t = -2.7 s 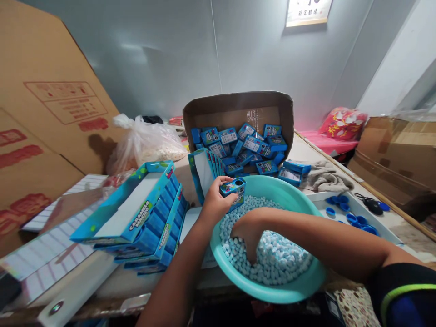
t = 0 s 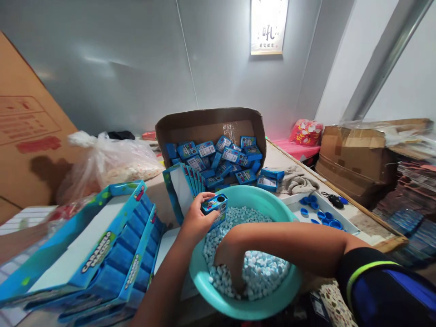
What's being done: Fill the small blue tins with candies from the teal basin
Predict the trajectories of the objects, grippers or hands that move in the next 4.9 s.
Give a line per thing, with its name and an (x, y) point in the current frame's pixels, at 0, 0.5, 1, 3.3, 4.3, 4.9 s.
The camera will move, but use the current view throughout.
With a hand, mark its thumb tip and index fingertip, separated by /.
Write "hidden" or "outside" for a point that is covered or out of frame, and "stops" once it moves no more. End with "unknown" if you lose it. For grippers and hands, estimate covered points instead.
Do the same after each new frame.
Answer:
handful of blue and white candies: hidden hidden hidden (217, 246) (220, 195) (230, 190)

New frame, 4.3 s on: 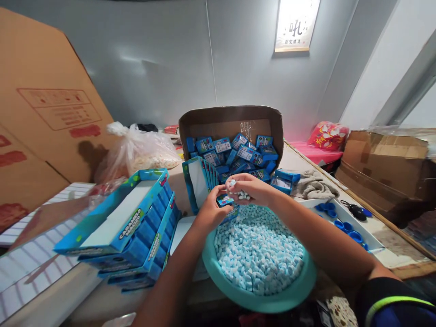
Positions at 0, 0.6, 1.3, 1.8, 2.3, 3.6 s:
handful of blue and white candies: (236, 188) (245, 184) (241, 186) (241, 185) (240, 185) hidden
left hand: (233, 207)/(231, 189) (238, 209)/(234, 190) (239, 209)/(233, 189) (238, 204)/(224, 186) (238, 201)/(226, 184) (231, 197)/(226, 188)
right hand: (229, 191)/(230, 191) (238, 173)/(241, 173) (237, 173)/(242, 178) (236, 173)/(239, 179) (236, 174)/(236, 179) (228, 183)/(226, 181)

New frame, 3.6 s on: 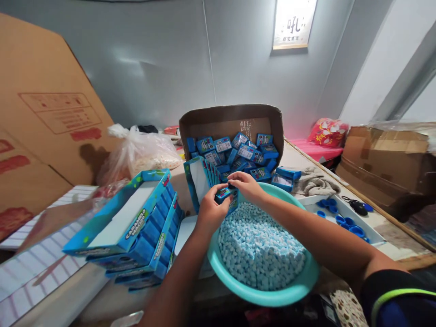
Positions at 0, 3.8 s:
left hand: (233, 196)/(228, 186) (229, 188)/(217, 178)

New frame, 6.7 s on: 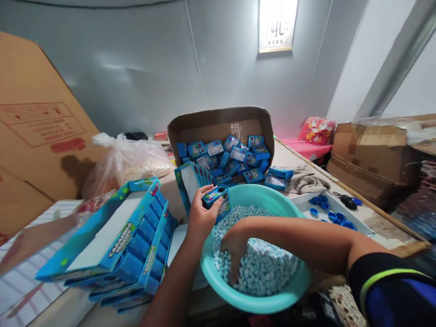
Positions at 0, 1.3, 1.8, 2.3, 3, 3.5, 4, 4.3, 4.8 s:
small blue candy tin: (217, 202) (219, 207) (228, 209) (227, 209) (227, 211) (225, 209) (228, 210) (225, 208) (232, 210)
handful of blue and white candies: hidden (232, 192) (234, 186) (233, 190) (233, 191) (236, 189) (236, 186) stops
left hand: (222, 196)/(212, 187) (227, 203)/(218, 191) (236, 213)/(229, 197) (236, 213)/(229, 195) (233, 210)/(226, 192) (232, 206)/(224, 192) (229, 202)/(223, 191) (231, 207)/(226, 192) (235, 214)/(237, 202)

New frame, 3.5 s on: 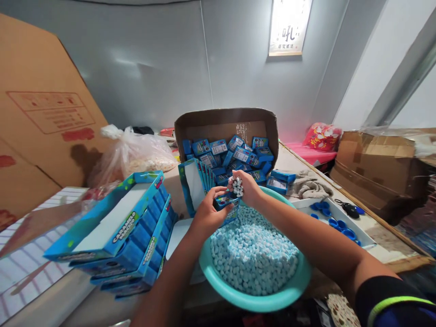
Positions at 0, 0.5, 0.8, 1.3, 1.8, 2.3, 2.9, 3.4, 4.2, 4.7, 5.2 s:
small blue candy tin: (225, 205) (228, 207) (226, 205) (232, 207) (231, 201) (221, 197) (220, 197) (219, 196) (217, 194) (206, 192) (195, 220)
left hand: (233, 203)/(226, 189) (230, 199)/(225, 188) (232, 204)/(228, 189) (235, 211)/(238, 200) (233, 207)/(233, 192) (228, 195)/(218, 183) unknown
right hand: (231, 171)/(235, 178) (233, 169)/(237, 177) (234, 169)/(237, 177) (234, 169)/(238, 176) (232, 167)/(236, 174) (216, 182)/(222, 183) (219, 182)/(220, 184) (225, 180)/(220, 182) (231, 202)/(229, 199) unknown

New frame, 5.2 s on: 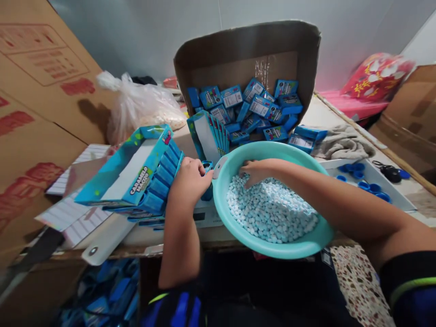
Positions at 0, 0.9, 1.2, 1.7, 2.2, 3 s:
left hand: (211, 171)/(202, 175) (203, 157)/(198, 161) (202, 159)/(198, 161) (208, 164)/(204, 164) (208, 161)/(203, 157) (215, 178)/(202, 165)
right hand: (247, 189)/(240, 178) (250, 196)/(243, 187) (250, 195)/(243, 187) (250, 196)/(243, 189) (252, 195)/(245, 190) (253, 194)/(248, 191)

